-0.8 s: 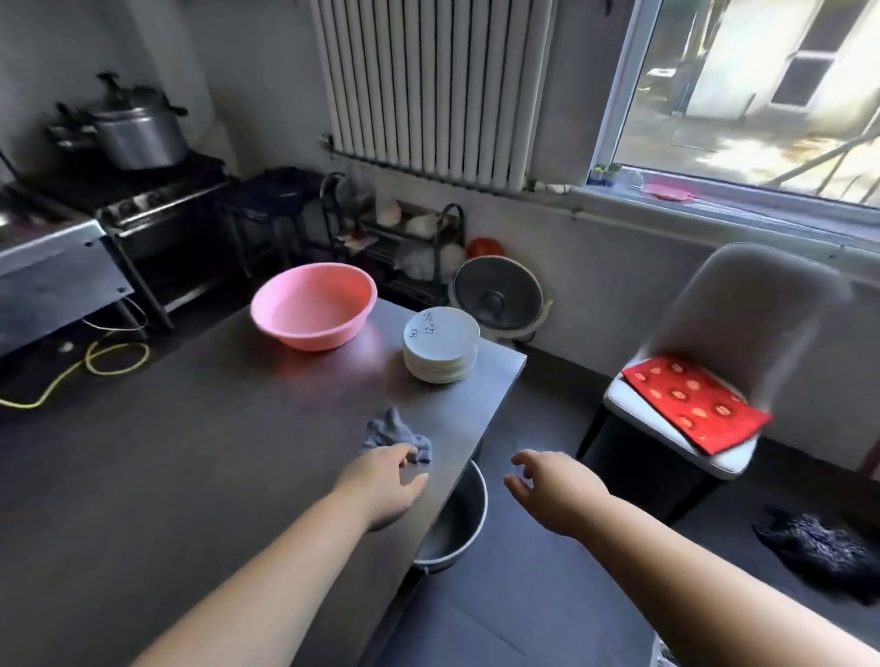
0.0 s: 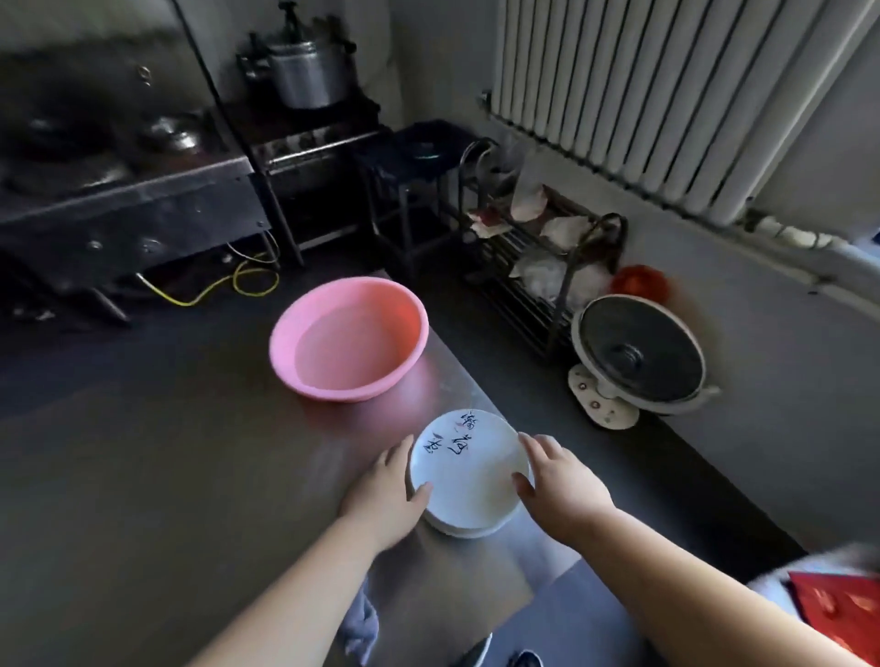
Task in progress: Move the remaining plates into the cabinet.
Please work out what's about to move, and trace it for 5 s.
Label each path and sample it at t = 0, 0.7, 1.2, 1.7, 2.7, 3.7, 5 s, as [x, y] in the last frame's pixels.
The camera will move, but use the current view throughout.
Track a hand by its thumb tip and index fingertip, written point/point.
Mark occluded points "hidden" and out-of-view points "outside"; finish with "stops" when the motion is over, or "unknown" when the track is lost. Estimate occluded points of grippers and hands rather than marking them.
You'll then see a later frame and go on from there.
stack of white plates with black calligraphy: [470, 470] [468, 449] [469, 460] [367, 637] hidden hidden outside
left hand: [430, 480]/[406, 431] [430, 489]/[417, 460] [431, 503]/[417, 462] outside/[301, 650] unknown
right hand: [515, 468]/[521, 430] [518, 469]/[500, 427] [526, 481]/[501, 431] [430, 584]/[395, 530] unknown

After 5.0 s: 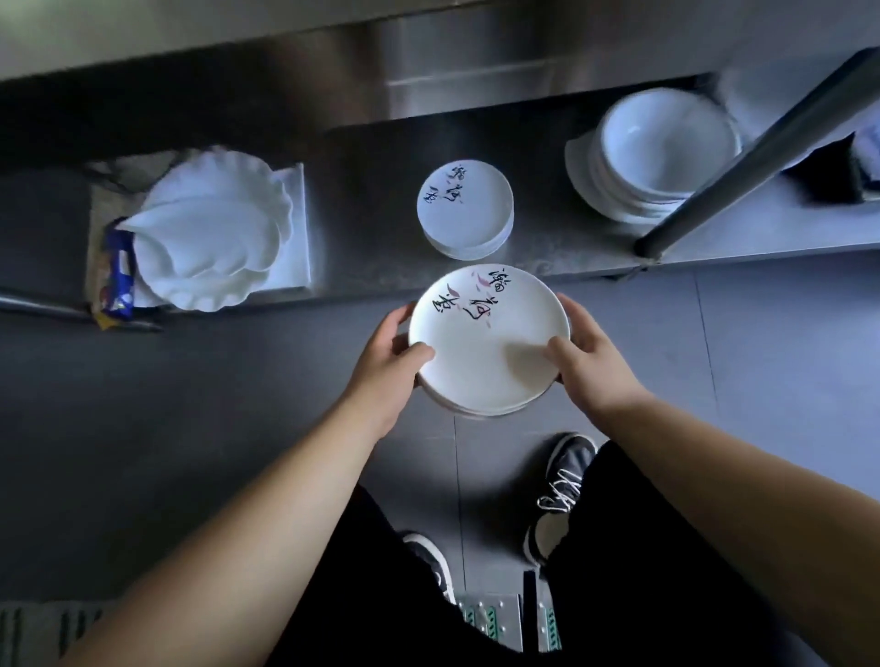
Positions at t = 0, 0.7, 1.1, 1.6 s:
stack of white plates with black calligraphy: [488, 338] [464, 199] [469, 189] [466, 189]
left hand: [426, 357]/[427, 311] [424, 208]/[432, 190] [426, 194]/[427, 168] [427, 203]/[408, 178]
right hand: [549, 349]/[536, 299] [508, 188]/[503, 174] [510, 177]/[503, 163] [501, 201]/[515, 181]

